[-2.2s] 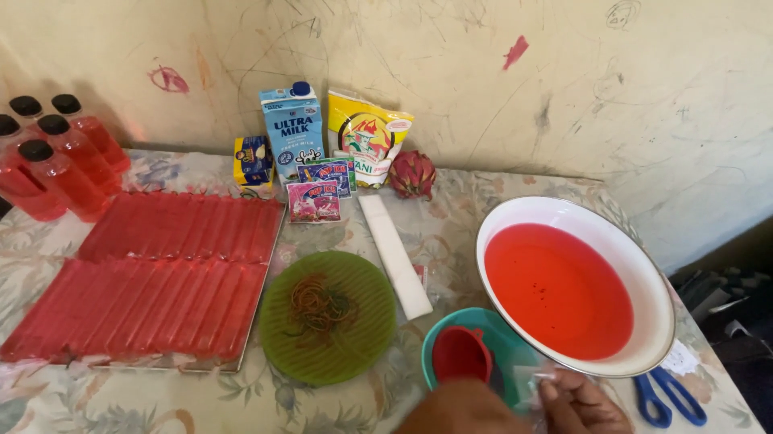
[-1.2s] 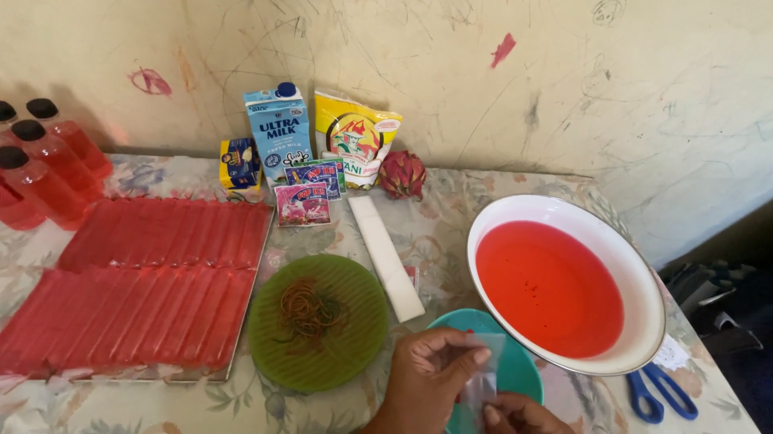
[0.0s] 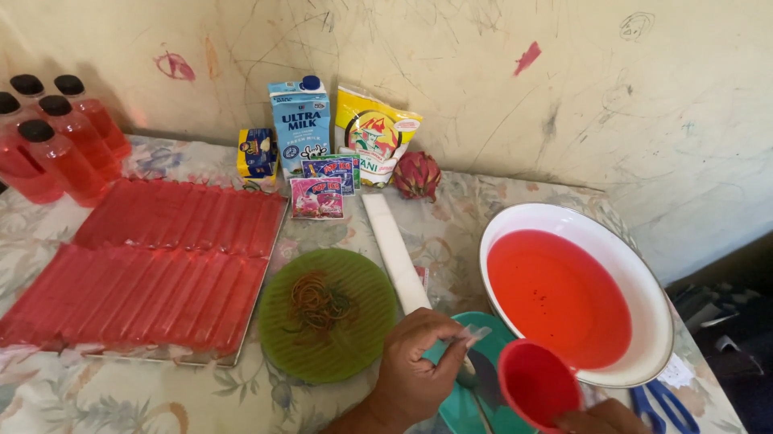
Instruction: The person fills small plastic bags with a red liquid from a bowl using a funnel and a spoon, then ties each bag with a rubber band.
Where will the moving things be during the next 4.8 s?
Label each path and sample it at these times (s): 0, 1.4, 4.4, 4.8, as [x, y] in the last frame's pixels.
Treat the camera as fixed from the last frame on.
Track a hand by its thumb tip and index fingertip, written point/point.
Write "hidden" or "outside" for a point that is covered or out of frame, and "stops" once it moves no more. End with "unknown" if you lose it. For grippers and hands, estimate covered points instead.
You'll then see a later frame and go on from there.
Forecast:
red plastic funnel: [537, 383] [545, 350] [478, 306] [480, 303]
metal spoon: [479, 409] [479, 409] hidden [582, 392]
left hand: [470, 337]/[467, 331] [487, 355]/[477, 346] [469, 322]/[478, 303] [470, 329]/[479, 312]
right hand: [596, 425]/[591, 399] [567, 405]/[555, 383] unknown

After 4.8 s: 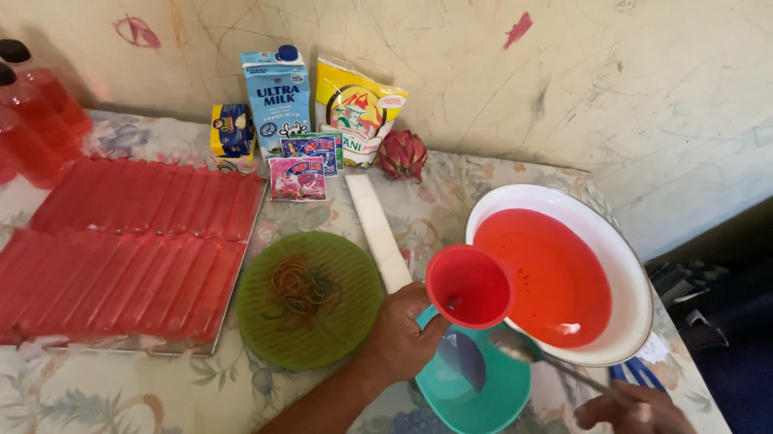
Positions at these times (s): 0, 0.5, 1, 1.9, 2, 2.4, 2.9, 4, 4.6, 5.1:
red plastic funnel: [467, 287] [482, 312] [484, 307] [491, 307] stops
metal spoon: [565, 370] [607, 316] [605, 316] [619, 302] [617, 304] [611, 324] [622, 312] [610, 325] [607, 320] [610, 330]
left hand: [456, 311]/[465, 294] [463, 326]/[477, 309] [467, 328]/[479, 317] [475, 327]/[484, 324] [476, 327]/[485, 323] [473, 327]/[484, 321] stops
right hand: [638, 394]/[599, 392] [657, 317]/[640, 318] [655, 326]/[641, 325] [681, 313]/[663, 309] [678, 312]/[660, 311] [661, 330]/[646, 329] [673, 323]/[658, 322] [662, 338]/[649, 334] [670, 334]/[658, 326] [659, 331]/[650, 330]

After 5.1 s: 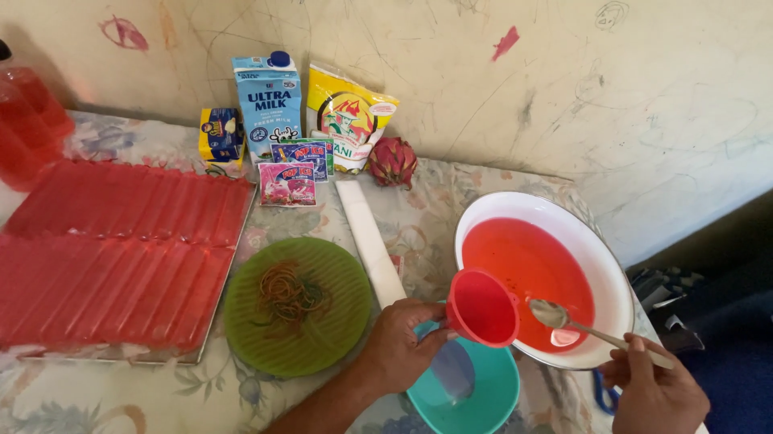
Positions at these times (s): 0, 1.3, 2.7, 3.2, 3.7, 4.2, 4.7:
metal spoon: [594, 333] [596, 331] [597, 332] [602, 325] [615, 321] [594, 335] [608, 317]
right hand: [640, 334]/[632, 333] [648, 333]/[639, 332] [644, 335]/[636, 334] [651, 336]/[642, 335] [668, 336]/[658, 333] [638, 337]/[633, 336] [659, 333]/[647, 330]

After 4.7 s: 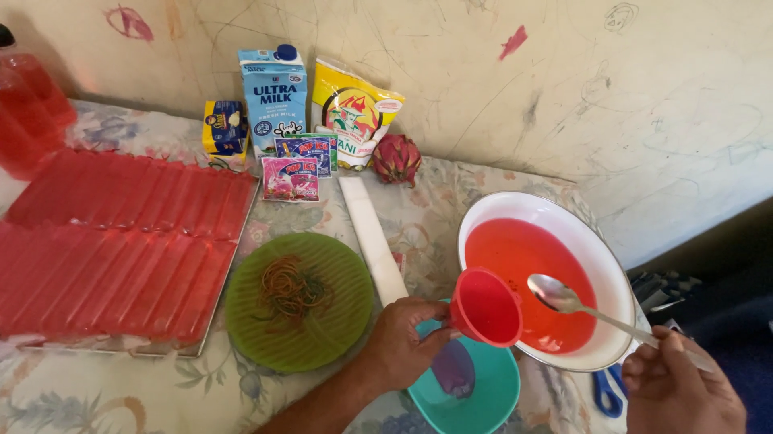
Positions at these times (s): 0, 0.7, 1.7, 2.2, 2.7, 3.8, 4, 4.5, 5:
metal spoon: [611, 321] [601, 334] [615, 322] [599, 339] [612, 324] [607, 334] [612, 325] [617, 322] [599, 340]
right hand: [662, 338]/[650, 334] [649, 336]/[643, 337] [664, 349]/[656, 335] [646, 341]/[640, 341] [665, 337]/[652, 334] [651, 341]/[646, 344] [661, 335]/[650, 337] [666, 352]/[658, 336] [640, 341]/[636, 341]

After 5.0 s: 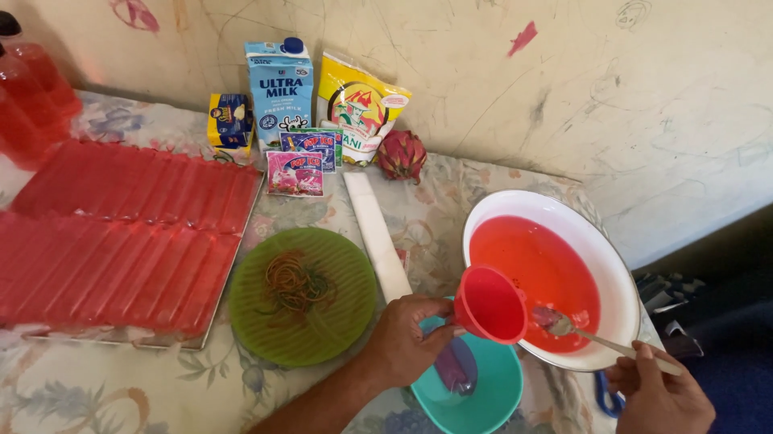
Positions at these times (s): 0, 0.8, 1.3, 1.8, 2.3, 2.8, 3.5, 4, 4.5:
metal spoon: [604, 341] [604, 326] [604, 340] [609, 336] [606, 323] [606, 338] [614, 331] [597, 327] [607, 340]
right hand: [646, 342]/[641, 343] [669, 344]/[659, 334] [652, 339]/[646, 340] [655, 343]/[648, 343] [667, 342]/[659, 335] [653, 338]/[646, 340] [664, 340]/[655, 341] [662, 347]/[653, 336] [652, 340]/[647, 341]

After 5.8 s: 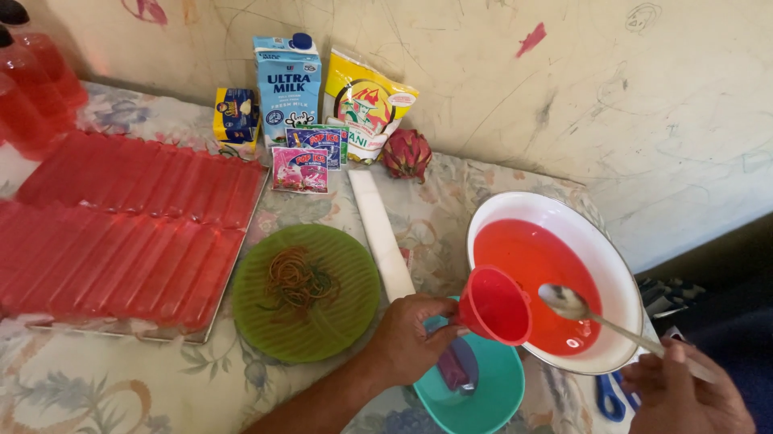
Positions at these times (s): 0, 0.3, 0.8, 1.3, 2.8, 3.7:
metal spoon: [617, 329] [602, 344] [611, 334] [613, 328] [606, 330] [609, 344]
right hand: [674, 339]/[665, 337] [645, 345]/[640, 346] [661, 344]/[651, 345] [672, 349]/[660, 340] [669, 351]/[661, 341] [656, 351]/[652, 352]

